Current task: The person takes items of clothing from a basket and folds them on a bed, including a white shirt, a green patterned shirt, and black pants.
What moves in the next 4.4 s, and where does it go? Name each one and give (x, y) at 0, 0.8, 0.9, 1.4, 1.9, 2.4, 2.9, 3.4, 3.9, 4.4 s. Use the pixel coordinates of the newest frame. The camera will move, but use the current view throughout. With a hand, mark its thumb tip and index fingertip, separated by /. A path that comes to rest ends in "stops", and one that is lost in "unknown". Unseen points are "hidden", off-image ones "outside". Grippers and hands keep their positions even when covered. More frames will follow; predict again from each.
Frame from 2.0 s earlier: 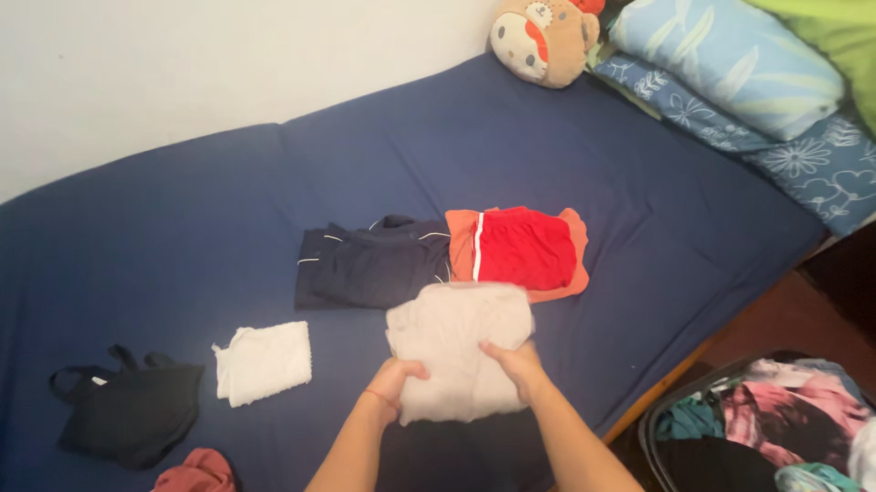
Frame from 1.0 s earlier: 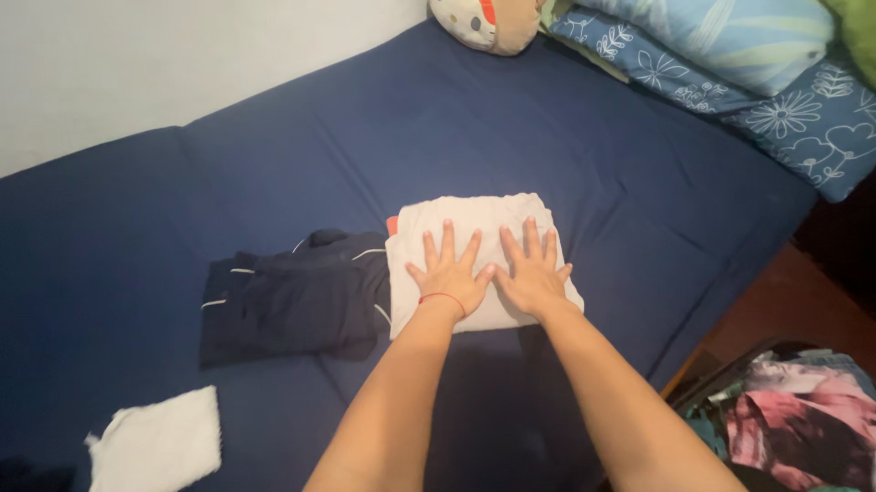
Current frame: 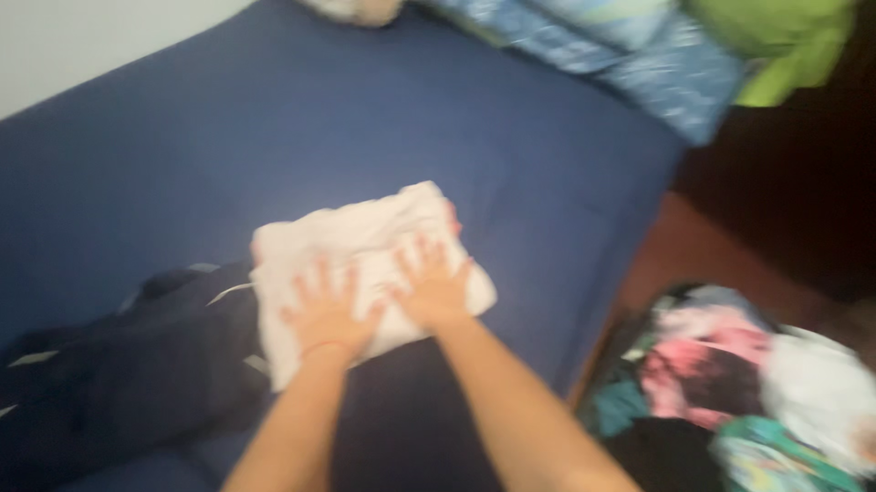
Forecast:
green cartoon-print shirt: (773, 458) outside outside outside (863, 467) outside outside outside outside outside
left hand: (382, 306)/(353, 265) (712, 476)/(688, 433) (735, 473)/(708, 426) (864, 436)/(850, 396) (770, 393)/(684, 374) (335, 434)/(350, 402) outside outside outside outside
right hand: (388, 287)/(397, 245) (767, 462)/(773, 451) (803, 451)/(805, 435) outside outside outside/(471, 454) outside outside/(411, 488) outside/(374, 472) outside

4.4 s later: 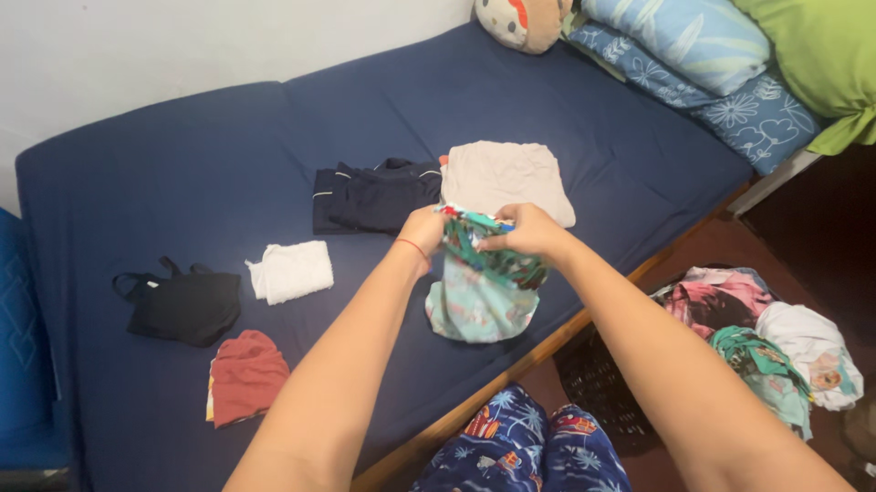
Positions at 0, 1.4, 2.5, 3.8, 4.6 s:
green cartoon-print shirt: (483, 271) (472, 277) (480, 284) (484, 243) (567, 289)
left hand: (455, 212)/(466, 211) (482, 252)/(496, 226) (527, 227)/(524, 210) (447, 221)/(461, 221) (592, 262)/(610, 277)
right hand: (491, 242)/(497, 226) (482, 243)/(471, 240) (497, 217)/(478, 217) (551, 109)/(533, 114) (504, 227)/(485, 232)

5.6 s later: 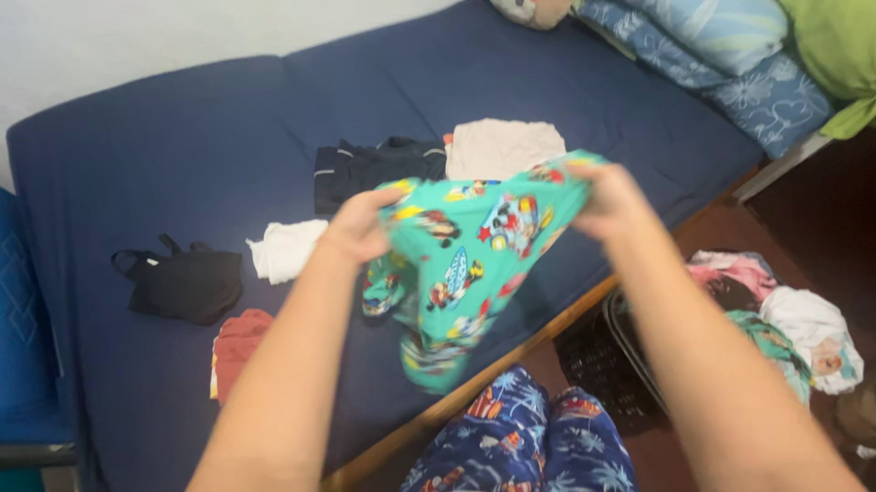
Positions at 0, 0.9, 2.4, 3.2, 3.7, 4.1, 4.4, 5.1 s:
green cartoon-print shirt: (465, 253) (476, 247) (535, 164) (570, 187) (495, 257) (469, 317) (469, 310) (466, 309)
left hand: (403, 186)/(424, 185) (422, 170)/(441, 171) (436, 111)/(423, 95) (528, 155)/(535, 137) (400, 307)/(378, 315) (378, 284)/(377, 287) (388, 292)/(383, 280) (370, 266)/(352, 261)
right hand: (569, 161)/(555, 160) (565, 136)/(550, 132) (650, 89)/(644, 97) (721, 105)/(703, 113) (447, 174)/(451, 129) (548, 235)/(554, 235) (565, 254)/(574, 254) (578, 220)/(567, 222)

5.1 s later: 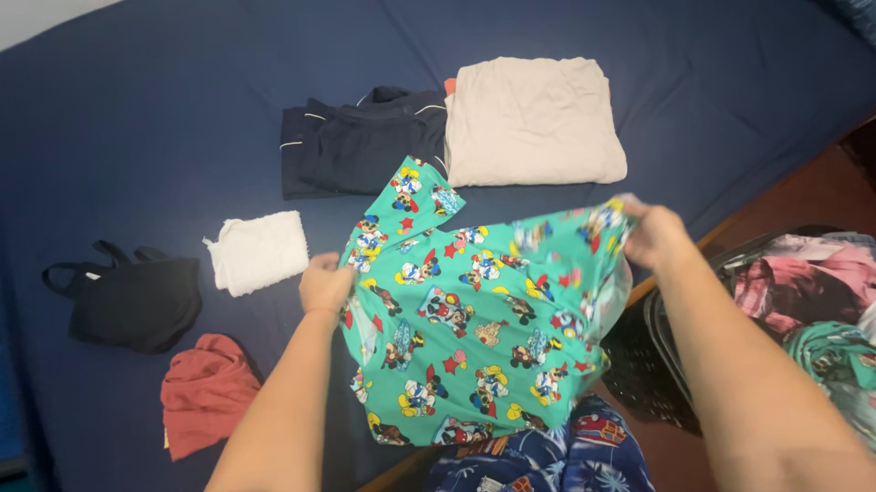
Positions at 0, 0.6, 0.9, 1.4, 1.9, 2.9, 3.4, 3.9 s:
green cartoon-print shirt: (472, 321) (473, 308) (461, 294) (452, 279) (489, 209) (460, 209) outside (479, 207)
left hand: (352, 270)/(332, 259) (340, 222)/(339, 223) (291, 193)/(302, 190) (226, 152)/(242, 160) (134, 75)/(192, 79) (228, 173)/(224, 170) outside (324, 311)/(322, 287)
right hand: (626, 202)/(610, 202) (605, 241)/(604, 226) (661, 189)/(654, 183) (684, 199)/(660, 175) outside (715, 133)/(698, 139) outside (680, 209)/(674, 208)

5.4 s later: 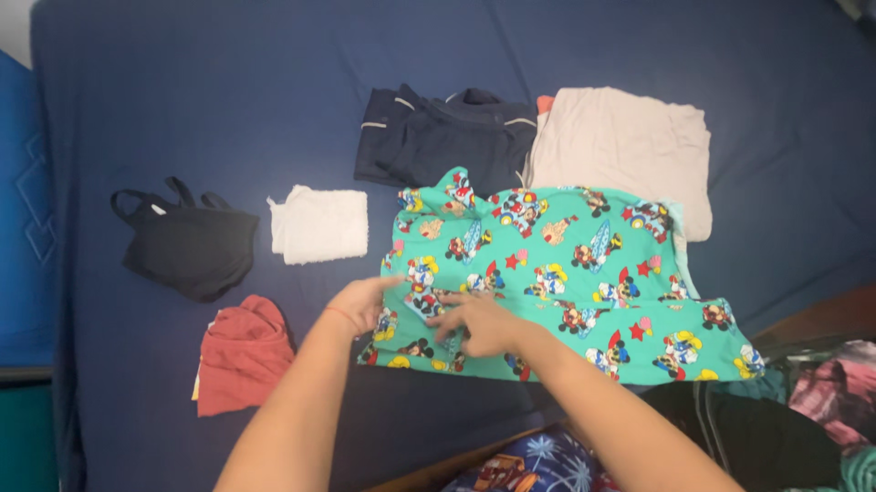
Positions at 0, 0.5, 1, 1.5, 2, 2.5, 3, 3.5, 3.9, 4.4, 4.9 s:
green cartoon-print shirt: (547, 287) (542, 280) (539, 290) (546, 293) (547, 297) (543, 299) (535, 330) (519, 328) (485, 325) (455, 321) (453, 316)
left hand: (403, 272)/(407, 282) (542, 212)/(548, 202) (584, 201)/(583, 203) (575, 204)/(575, 205) (579, 208)/(577, 204) (505, 221)/(512, 215) (409, 293)/(423, 273) (409, 295)/(420, 254) (465, 254)/(468, 260) (388, 300)/(375, 271) (403, 262)/(402, 254)
right hand: (471, 347)/(443, 345) (649, 202)/(666, 188) (675, 203)/(664, 200) (674, 208)/(675, 206) (681, 211)/(685, 192) (724, 226)/(712, 214) (732, 296)/(722, 296) (671, 331)/(711, 326) (568, 276)/(576, 248) (512, 306)/(536, 286) (512, 302)/(538, 294)

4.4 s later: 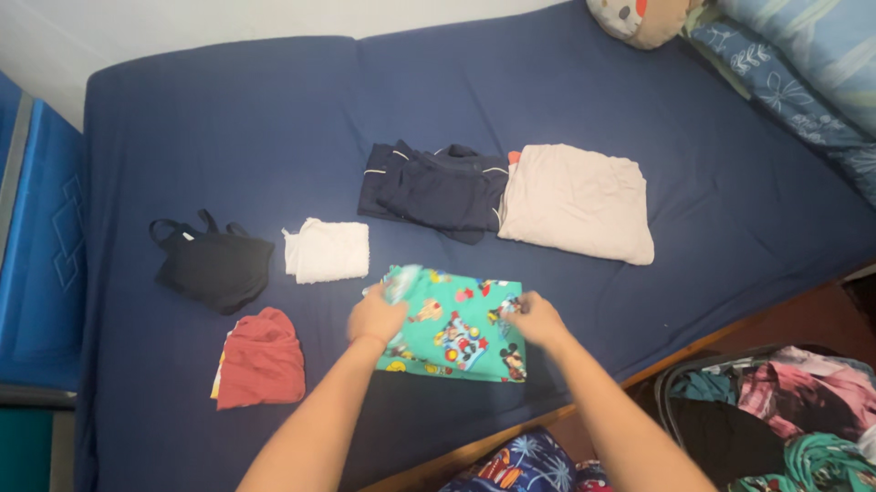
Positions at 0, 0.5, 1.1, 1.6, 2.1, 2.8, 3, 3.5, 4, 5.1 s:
green cartoon-print shirt: (454, 325) (452, 326) (450, 328) (448, 327) (432, 296) (404, 314) (413, 312) (385, 300) stops
green cartoon-print garment: (828, 465) (828, 465) (828, 465) (828, 465) (828, 465) (828, 465) (828, 465) (828, 465) (801, 487) (661, 311)
left hand: (399, 307)/(387, 285) (410, 279)/(409, 273) (405, 282)/(410, 270) (407, 313)/(385, 280) (420, 259)/(436, 246) (345, 311)/(338, 297) (392, 305)/(380, 270) (532, 327)/(530, 291) (727, 414)/(746, 385) (662, 190)/(682, 202)
right hand: (501, 315)/(520, 300) (501, 312)/(522, 308) (499, 312)/(509, 319) (501, 331)/(499, 317) (425, 356)/(412, 331) (438, 291)/(470, 259) (431, 330)/(431, 284) (676, 375)/(695, 355) (855, 465)/(842, 461) (713, 277)/(668, 288)

